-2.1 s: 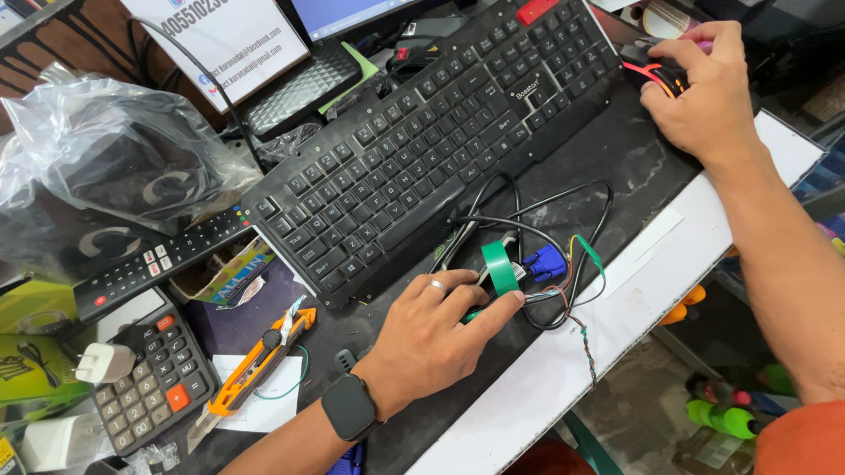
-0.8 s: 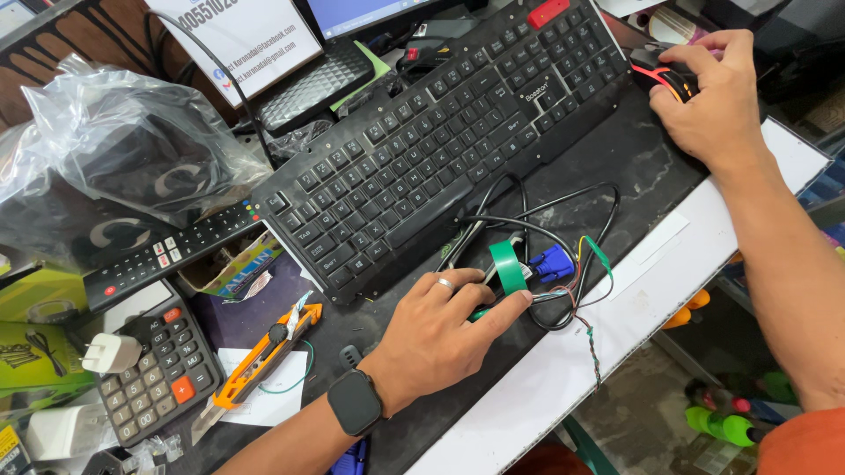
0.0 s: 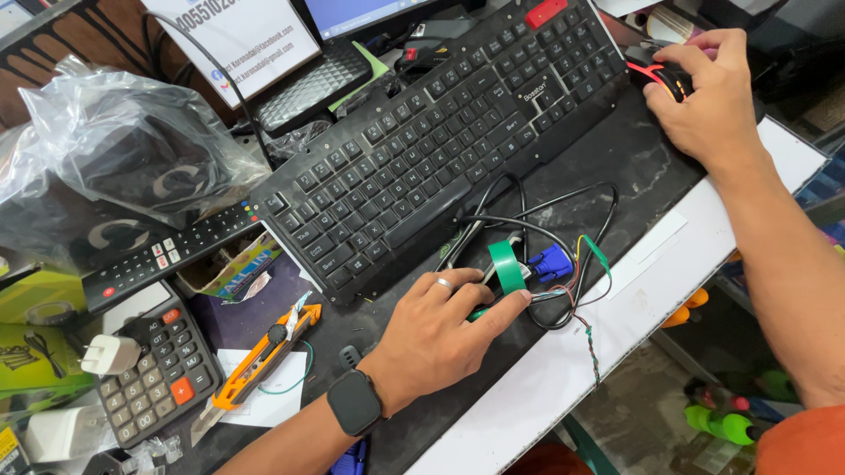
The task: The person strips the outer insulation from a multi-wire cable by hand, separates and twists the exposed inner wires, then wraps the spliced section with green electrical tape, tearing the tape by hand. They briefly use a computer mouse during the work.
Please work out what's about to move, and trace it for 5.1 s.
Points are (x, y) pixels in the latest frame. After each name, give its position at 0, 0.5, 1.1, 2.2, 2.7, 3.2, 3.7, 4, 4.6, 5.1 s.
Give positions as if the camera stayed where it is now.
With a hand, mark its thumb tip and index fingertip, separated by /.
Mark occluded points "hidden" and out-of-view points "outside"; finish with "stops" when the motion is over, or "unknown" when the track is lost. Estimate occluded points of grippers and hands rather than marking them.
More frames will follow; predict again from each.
black and red computer mouse: (657, 71) (658, 71) (659, 72) (619, 123) stops
green electrical tape roll: (506, 268) (506, 267) (506, 268) (273, 281) (318, 330) (345, 351) (393, 280) (376, 256) (302, 278) (344, 338)
black multi-wire cable with blue connectors: (541, 284) (542, 283) (541, 283) (326, 263) (323, 275) (318, 305) (342, 309) (357, 316) (339, 278) (334, 288)
left hand: (489, 315)/(522, 293) (489, 316)/(522, 294) (489, 312)/(522, 292) (283, 308)/(268, 288) (267, 315)/(268, 308) (291, 318)/(290, 312) (315, 349)/(320, 320) (355, 338)/(334, 329) (310, 307)/(298, 285) (302, 306)/(308, 300)
right hand: (654, 90)/(662, 63) (657, 88)/(664, 63) (658, 90)/(669, 59) (395, 398)/(399, 360) (337, 297)/(348, 291) (334, 344)/(310, 342) (361, 273)/(358, 223) (365, 238)/(366, 201) (391, 270)/(361, 256) (347, 317)/(312, 338)

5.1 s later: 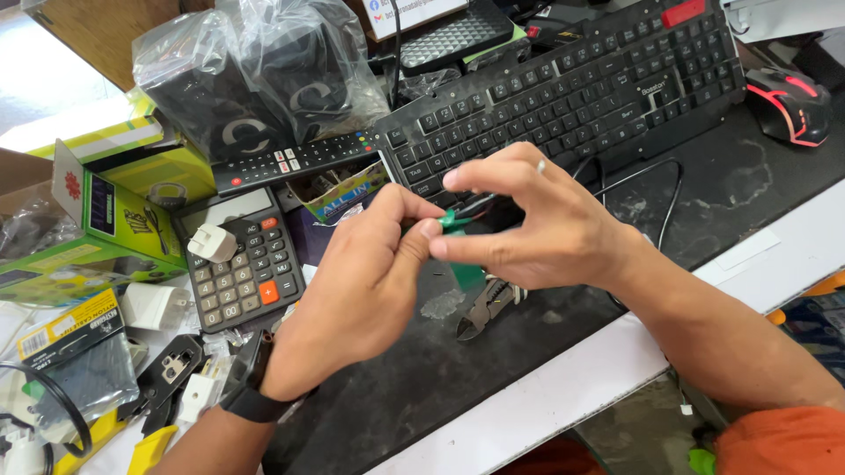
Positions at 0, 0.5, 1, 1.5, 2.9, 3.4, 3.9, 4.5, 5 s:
green electrical tape roll: (463, 261) (509, 262) (460, 205) (449, 247) (439, 217) (438, 218) (436, 211) (464, 249) (468, 238)
black multi-wire cable with blue connectors: (465, 212) (456, 233) (507, 224) (475, 205) (461, 200) (459, 207) (470, 214) (479, 221) (470, 212)
left hand: (434, 222)/(433, 220) (445, 247)/(435, 233) (450, 276)/(484, 234) (425, 221)/(426, 207) (409, 204)/(413, 203) (430, 212)/(420, 209) (439, 226)/(427, 217) (440, 227)/(425, 220) (430, 216)/(423, 222)
right hand: (463, 245)/(440, 251) (482, 244)/(486, 195) (511, 165)/(526, 118) (567, 134)/(551, 119) (488, 204)/(481, 181) (489, 200)/(474, 191) (501, 188)/(470, 183) (530, 239)/(447, 184) (507, 228)/(458, 174)

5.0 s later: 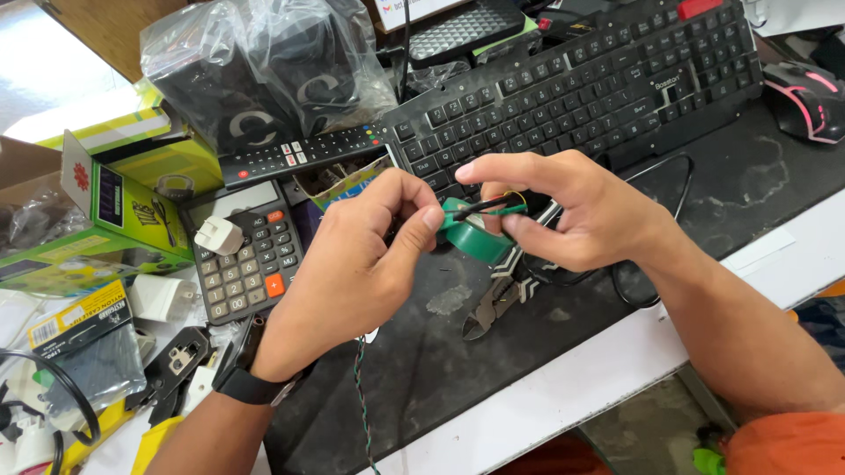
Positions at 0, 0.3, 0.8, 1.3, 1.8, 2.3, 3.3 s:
green electrical tape roll: (475, 234) (474, 258) (521, 256) (533, 195) (495, 191) (496, 256) (538, 226)
black multi-wire cable with blue connectors: (478, 207) (478, 210) (473, 242) (490, 247) (520, 244) (478, 219) (500, 263)
left hand: (438, 212)/(431, 217) (439, 213)/(430, 217) (465, 247)/(461, 240) (468, 264)/(465, 251) (480, 282)/(494, 247) (454, 237)/(449, 232) (494, 289)/(490, 256)
right hand: (515, 224)/(467, 169) (471, 254)/(452, 241) (496, 247)/(493, 194) (521, 173)/(503, 155) (497, 181)/(478, 158) (505, 219)/(473, 200) (512, 207)/(498, 185)

